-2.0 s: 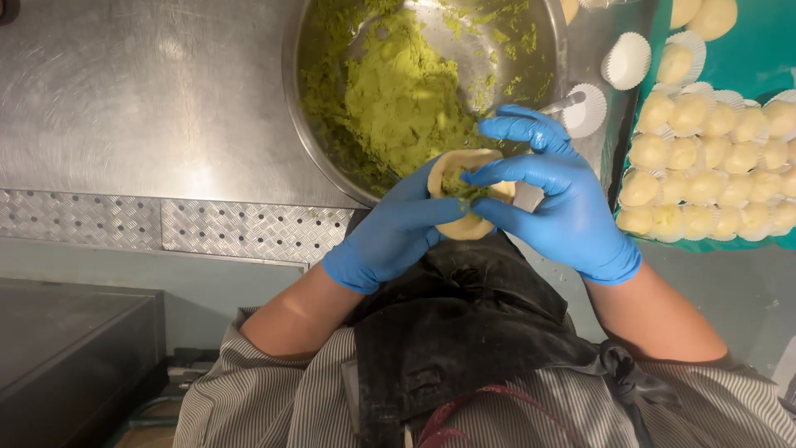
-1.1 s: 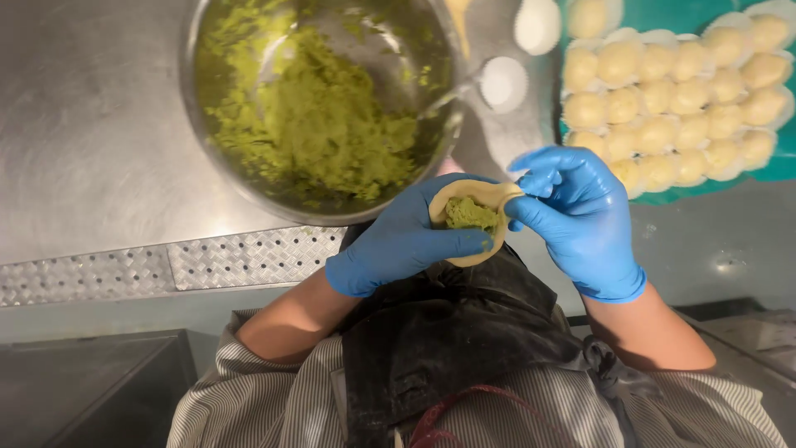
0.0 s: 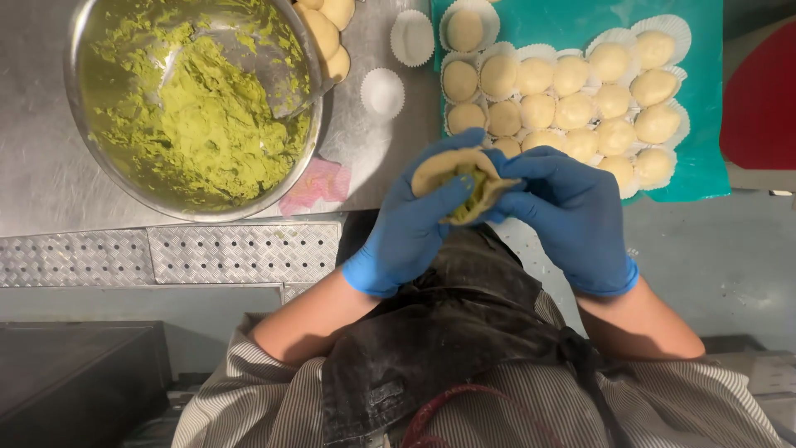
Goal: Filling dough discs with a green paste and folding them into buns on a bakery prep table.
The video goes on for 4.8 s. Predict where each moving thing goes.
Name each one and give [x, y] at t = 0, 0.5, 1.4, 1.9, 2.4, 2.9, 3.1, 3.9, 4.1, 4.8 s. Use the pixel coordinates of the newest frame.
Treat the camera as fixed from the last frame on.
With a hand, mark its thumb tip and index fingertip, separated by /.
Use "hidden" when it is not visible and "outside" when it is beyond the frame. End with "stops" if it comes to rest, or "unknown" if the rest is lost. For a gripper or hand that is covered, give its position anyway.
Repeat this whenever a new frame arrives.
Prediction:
dough bun with green filling: [458, 185] [473, 205] [467, 216] [470, 215] [475, 235] [467, 206] [479, 227] [479, 223] [474, 232] [465, 231]
left hand: [468, 186]/[481, 145] [477, 201]/[495, 160] [467, 208]/[498, 176] [458, 199]/[494, 165] [472, 223]/[507, 172] [466, 204]/[498, 169] [469, 226]/[509, 184] [477, 218]/[509, 176] [454, 169]/[495, 123] [436, 144]/[531, 149]
right hand: [495, 199]/[505, 186] [505, 198]/[511, 189] [495, 236]/[502, 226] [503, 220]/[514, 187] [486, 237]/[493, 205] [494, 229]/[502, 222] [482, 241]/[512, 226] [456, 264]/[481, 240] [482, 244]/[497, 212] [481, 224]/[485, 217]

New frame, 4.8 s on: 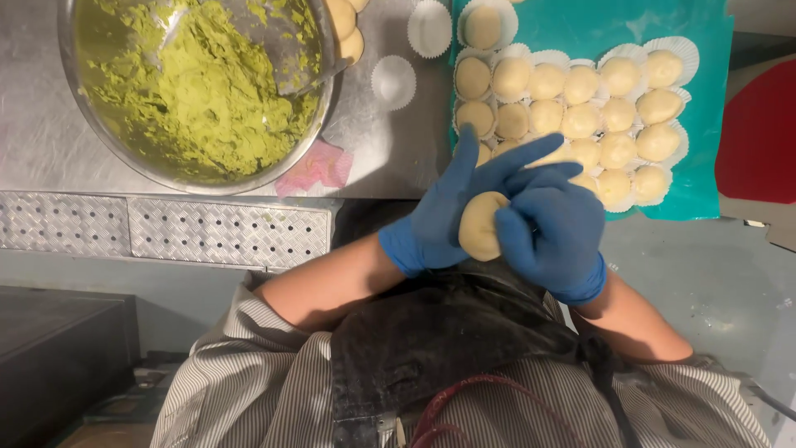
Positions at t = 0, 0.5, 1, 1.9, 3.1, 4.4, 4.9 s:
dough bun with green filling: [485, 225] [580, 207] [580, 199] [485, 201] [518, 203] [512, 160] [550, 51]
white paper cup liner: [393, 82] [393, 82] [393, 82] [393, 82] [504, 151] [520, 144] [556, 40]
left hand: [466, 134]/[561, 148] [345, 160]/[324, 136] [361, 183]/[341, 147] [502, 175]/[527, 144] [482, 167]/[481, 170] [512, 116]/[520, 119] [527, 51]/[515, 36]
right hand: [501, 219]/[506, 213] [610, 163]/[606, 191] [618, 149]/[603, 179] [508, 216]/[500, 191] [533, 174]/[510, 170] [525, 152]/[533, 131] [582, 45]/[590, 13]

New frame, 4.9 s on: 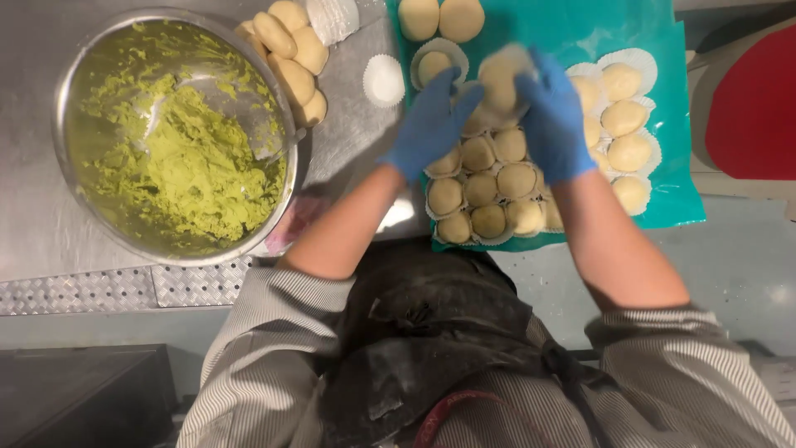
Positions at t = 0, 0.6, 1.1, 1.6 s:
dough bun with green filling: [502, 85] [462, 80] [483, 86] [483, 86]
white paper cup liner: [504, 77] [461, 72] [482, 83] [482, 83]
plain dough ball: [461, 19] [461, 19] [478, 30] [387, 255]
left hand: [472, 96]/[463, 80] [444, 89]/[441, 64] [384, 234]/[374, 200] [374, 268]/[363, 222]
right hand: [525, 83]/[531, 49] [474, 61]/[477, 51] [480, 26]/[489, 10] [399, 205]/[382, 208]

